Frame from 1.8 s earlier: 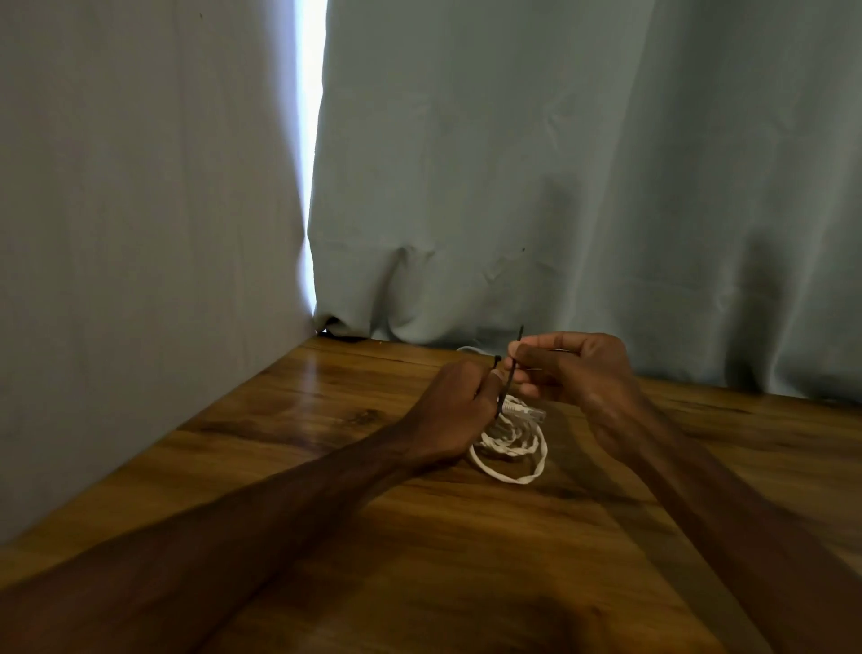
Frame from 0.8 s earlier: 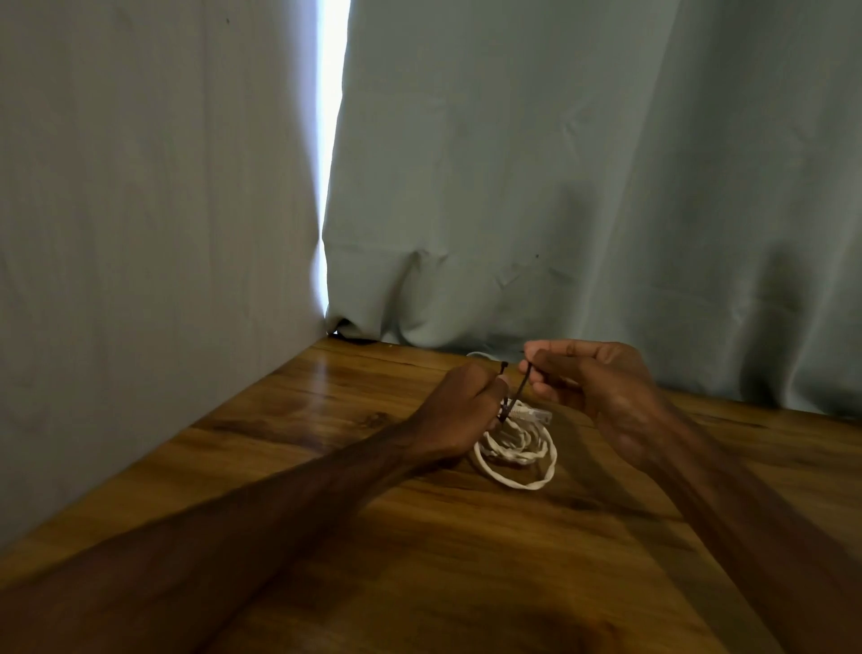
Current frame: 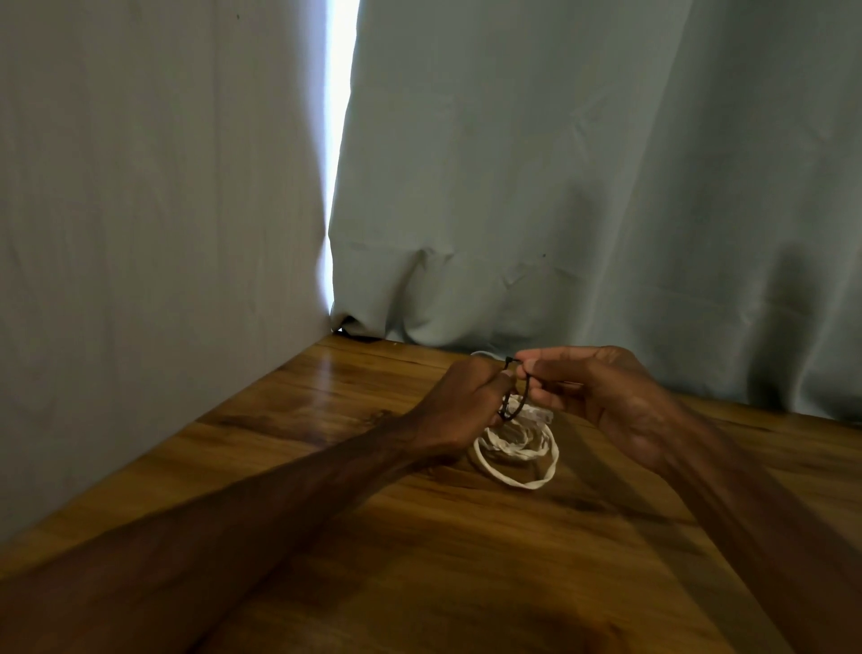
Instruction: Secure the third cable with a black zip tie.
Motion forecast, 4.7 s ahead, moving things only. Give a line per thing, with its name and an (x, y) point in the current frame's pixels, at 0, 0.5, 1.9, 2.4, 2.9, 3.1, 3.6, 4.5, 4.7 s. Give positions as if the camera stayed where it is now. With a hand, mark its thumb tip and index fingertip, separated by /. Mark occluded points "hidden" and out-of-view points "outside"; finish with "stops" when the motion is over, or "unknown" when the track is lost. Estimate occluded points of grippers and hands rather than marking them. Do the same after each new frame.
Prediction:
coiled white cable: (517, 444) (513, 445) (496, 427) (553, 451) (577, 462) (571, 457) (485, 377) (490, 417) (494, 427)
black zip tie: (520, 388) (521, 389) (488, 380) (536, 387) (550, 382) (549, 380) (445, 334) hidden hidden
left hand: (510, 366)/(512, 400) (510, 369)/(511, 402) (474, 360)/(472, 392) (525, 369)/(527, 400) (545, 380)/(544, 409) (539, 370)/(537, 402) (443, 331)/(452, 363) (465, 340)/(468, 375) (472, 351)/(470, 386)
right hand: (535, 374)/(520, 365) (535, 369)/(521, 359) (498, 360)/(494, 358) (544, 360)/(543, 364) (555, 401)/(552, 412) (542, 401)/(538, 414) (479, 393)/(464, 416) (487, 383)/(493, 398) (496, 372)/(496, 387)

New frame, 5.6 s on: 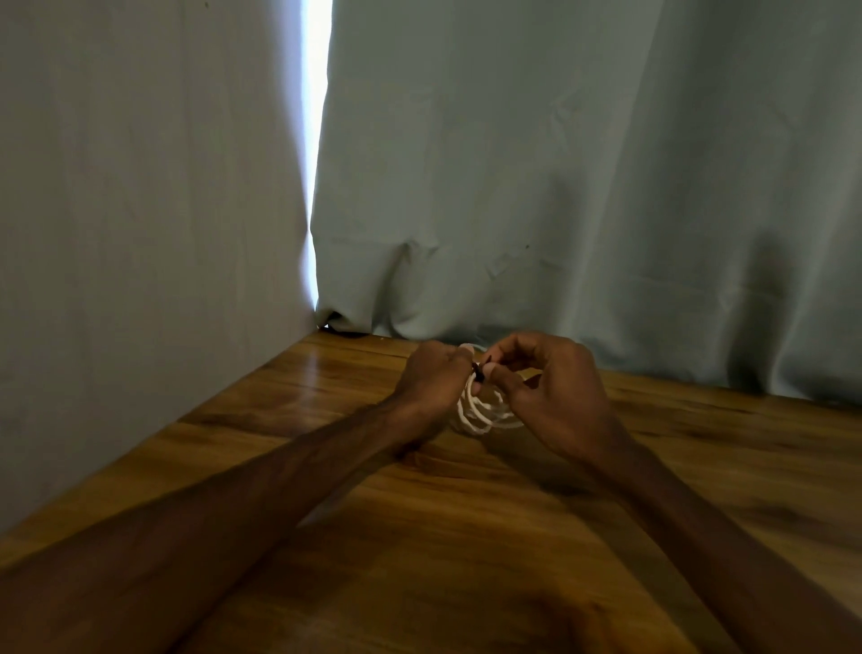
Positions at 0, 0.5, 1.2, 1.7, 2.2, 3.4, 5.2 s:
coiled white cable: (482, 406) (487, 400) (504, 400) (515, 406) (510, 405) (509, 419) (515, 441)
black zip tie: (478, 372) (484, 368) (492, 354) (503, 362) (506, 362) (509, 372) (517, 382)
left hand: (467, 351)/(479, 380) (473, 349)/(487, 381) (474, 338)/(484, 376) (487, 340)/(494, 374) (497, 342)/(503, 380) (506, 370)/(494, 393) (516, 400)/(507, 413)
right hand: (489, 366)/(488, 365) (498, 354)/(495, 355) (502, 352)/(501, 345) (512, 348)/(509, 343) (514, 354)/(506, 346) (516, 363)/(504, 352) (518, 353)/(515, 351)

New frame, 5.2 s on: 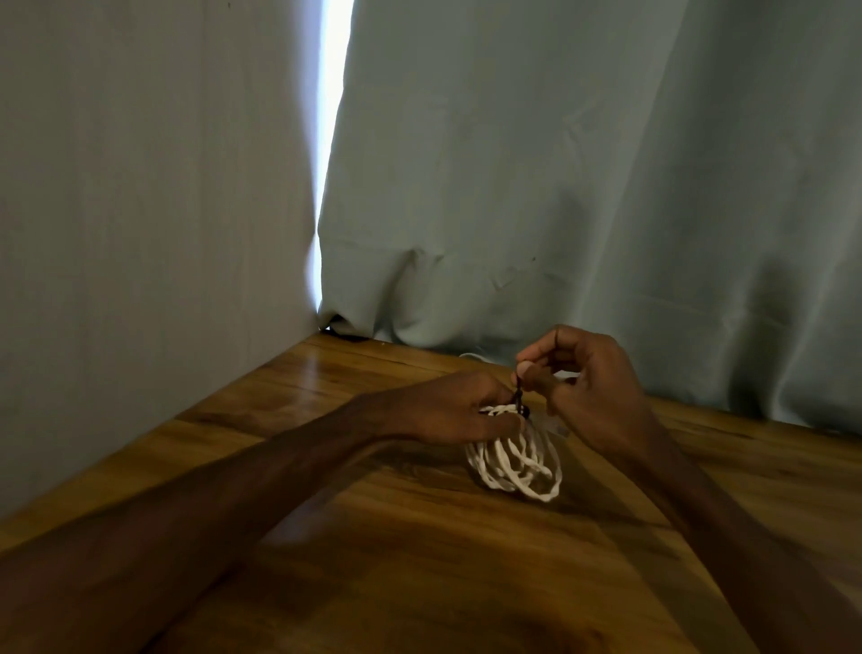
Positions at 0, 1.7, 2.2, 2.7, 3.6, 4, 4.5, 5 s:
coiled white cable: (515, 456) hidden (526, 475) (515, 482) (508, 450) stops
black zip tie: (520, 396) (521, 423) (514, 410) (515, 429) (514, 393) stops
right hand: (522, 367)/(520, 364) (521, 382)/(520, 383) (521, 389)/(508, 369) (518, 417)/(508, 415) (546, 383)/(520, 380) (560, 403)/(535, 381) (527, 388)/(522, 372) (523, 395)/(520, 371)

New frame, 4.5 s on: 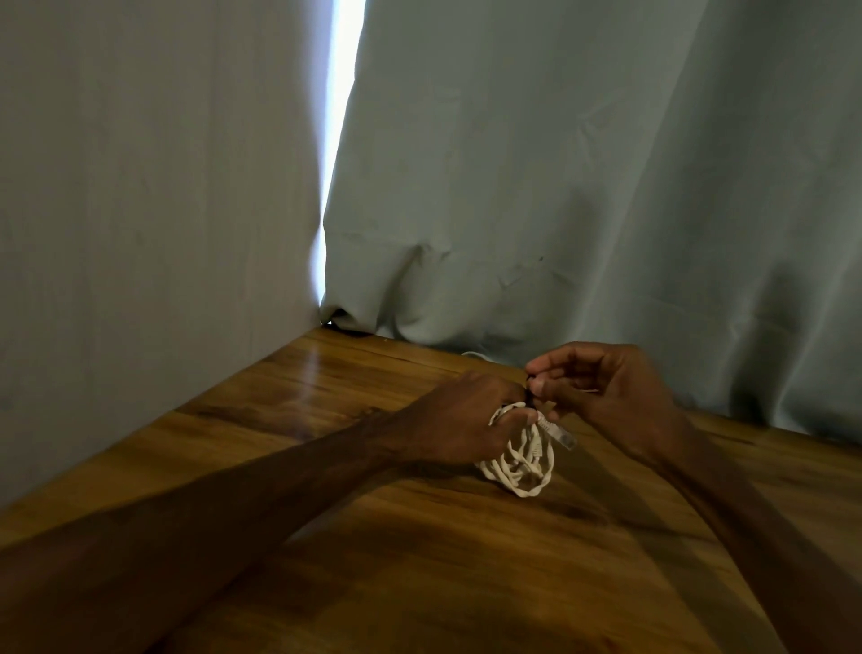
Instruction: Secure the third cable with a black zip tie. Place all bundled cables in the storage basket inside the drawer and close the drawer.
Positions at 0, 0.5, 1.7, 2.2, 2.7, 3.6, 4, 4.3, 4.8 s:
coiled white cable: (520, 453) (518, 454) (514, 455) (512, 458) (509, 458) (509, 443) (593, 463) outside outside
black zip tie: (529, 392) (525, 392) (519, 396) (520, 401) (523, 394) (515, 381) (581, 411) (838, 555) outside
left hand: (533, 405)/(522, 424) (528, 404)/(515, 425) (531, 405)/(517, 426) (528, 409)/(510, 433) (526, 408)/(507, 434) (529, 395)/(528, 419) (593, 410)/(597, 452) (749, 509)/(737, 520) outside
right hand: (538, 389)/(533, 373) (534, 396)/(531, 372) (531, 399)/(531, 385) (528, 400)/(521, 389) (540, 402)/(531, 373) (524, 399)/(526, 381) (634, 452)/(632, 453) outside outside

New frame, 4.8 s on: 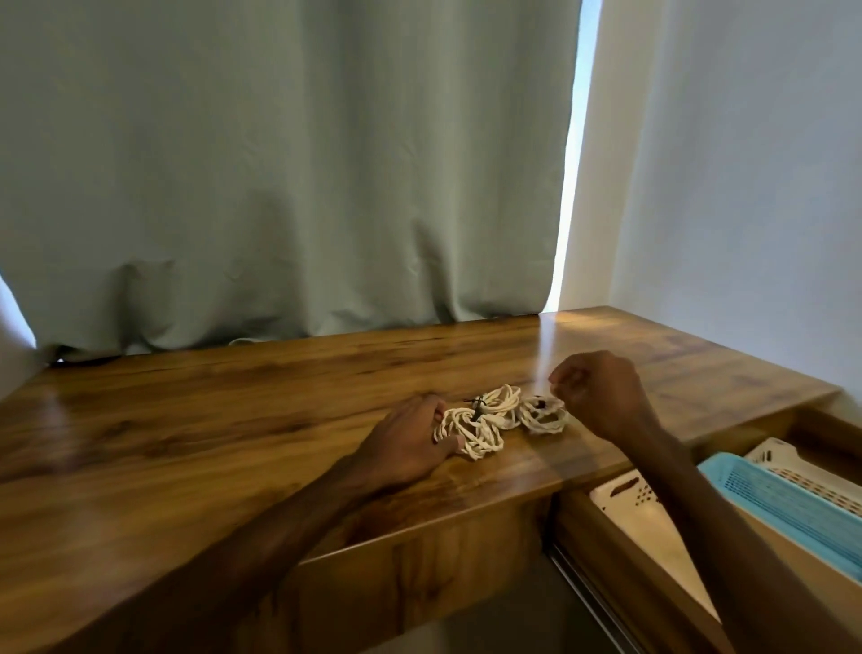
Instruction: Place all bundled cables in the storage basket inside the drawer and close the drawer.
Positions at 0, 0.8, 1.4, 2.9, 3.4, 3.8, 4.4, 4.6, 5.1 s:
coiled white cable: (467, 432) (496, 430) (496, 430) (534, 418) (563, 419) (560, 417) (551, 416) (598, 410) (813, 430)
black zip tie: (477, 409) (484, 403) (484, 403) (523, 393) (552, 390) (552, 393) (550, 391) (599, 385) (707, 428)
tied white cable bundle: (543, 414) (631, 411) (659, 544) (675, 559) stops
tied white cable bundle: (500, 403) (500, 403) (500, 403) (698, 394) (762, 511) stops
left hand: (467, 435)/(451, 405) (499, 438)/(493, 413) (506, 433)/(479, 406) (528, 429)/(525, 401) (555, 433)/(555, 399) (556, 431)/(531, 386) (527, 428)/(516, 387) (543, 430)/(546, 412) (634, 450)/(643, 444)
right hand: (551, 390)/(551, 384) (612, 425)/(629, 415) (650, 546)/(670, 558) (708, 421)/(706, 397) (752, 516)/(755, 512) (691, 443)/(689, 420) (548, 433)/(560, 405) (591, 428)/(608, 401) (804, 451)/(825, 453)

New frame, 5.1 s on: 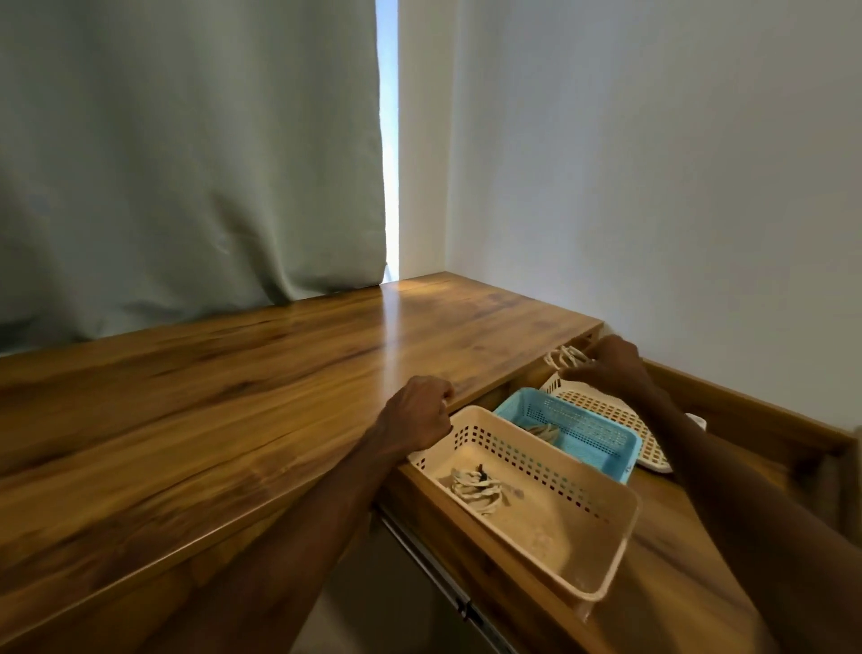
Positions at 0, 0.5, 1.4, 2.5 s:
coiled white cable: (570, 359) (577, 397) hidden hidden
black zip tie: (504, 371) (577, 388) hidden hidden
wooden drawer: (626, 506) (626, 506) (619, 531) (502, 430)
left hand: (440, 402)/(450, 395) (456, 393)/(459, 390) outside (401, 472)/(354, 401)
right hand: (564, 376)/(577, 375) (568, 401)/(583, 409) outside (464, 415)/(477, 437)

